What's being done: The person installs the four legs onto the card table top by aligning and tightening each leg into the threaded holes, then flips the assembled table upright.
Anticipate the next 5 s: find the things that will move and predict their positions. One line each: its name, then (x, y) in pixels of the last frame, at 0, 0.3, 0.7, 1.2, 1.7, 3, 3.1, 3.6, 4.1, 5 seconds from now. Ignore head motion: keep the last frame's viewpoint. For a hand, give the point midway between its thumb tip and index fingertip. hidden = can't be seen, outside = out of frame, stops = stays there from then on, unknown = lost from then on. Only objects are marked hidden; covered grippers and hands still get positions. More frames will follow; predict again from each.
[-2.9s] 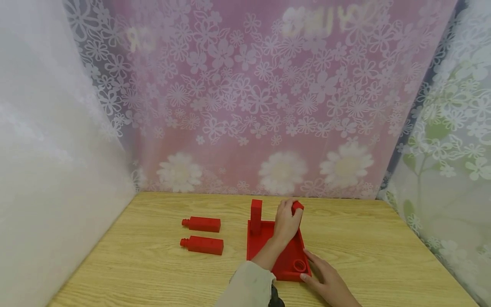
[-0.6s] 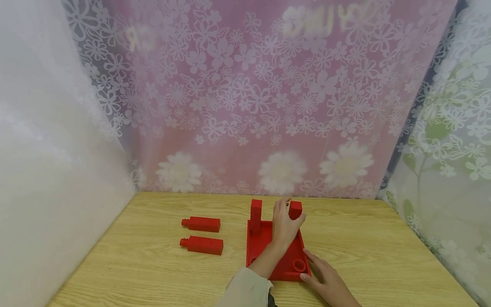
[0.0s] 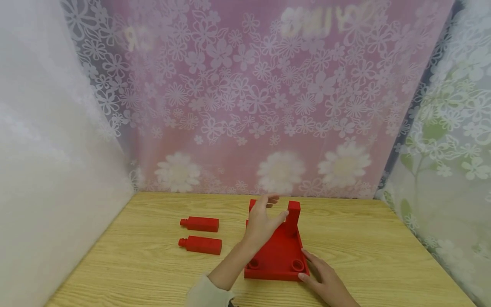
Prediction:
red square table leg: (202, 245) (202, 245) (202, 245) (204, 244) (205, 244) (218, 229) (220, 228) (229, 226) (242, 228) (253, 243)
left hand: (289, 203) (268, 213) (241, 231) (221, 244) (220, 246) (231, 228) (232, 227) (239, 220) (251, 219) (262, 233)

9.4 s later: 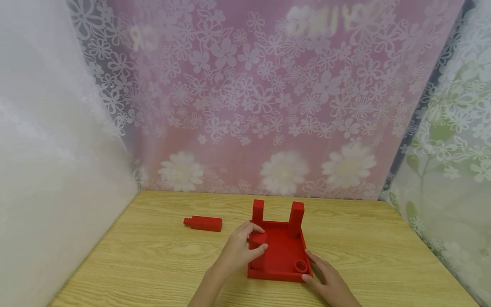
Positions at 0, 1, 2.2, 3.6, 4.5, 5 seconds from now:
left hand: (271, 239) (270, 238) (271, 235) (270, 240) (235, 220) (223, 222)

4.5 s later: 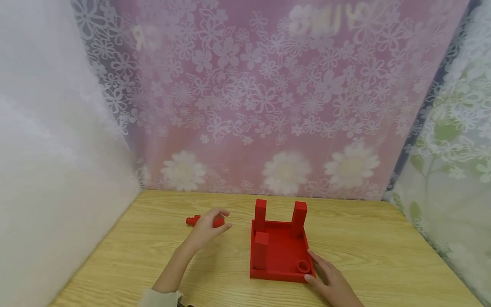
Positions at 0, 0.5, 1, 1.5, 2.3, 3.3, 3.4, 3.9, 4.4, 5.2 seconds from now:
red square table leg: (206, 222) (206, 222) (207, 223) (209, 222) (224, 215) (252, 211) (256, 210) (269, 207) (287, 214) (306, 236)
left hand: (237, 219) (225, 221) (225, 223) (227, 223) (239, 213) (264, 207) (267, 207) (280, 202) (297, 205) (314, 224)

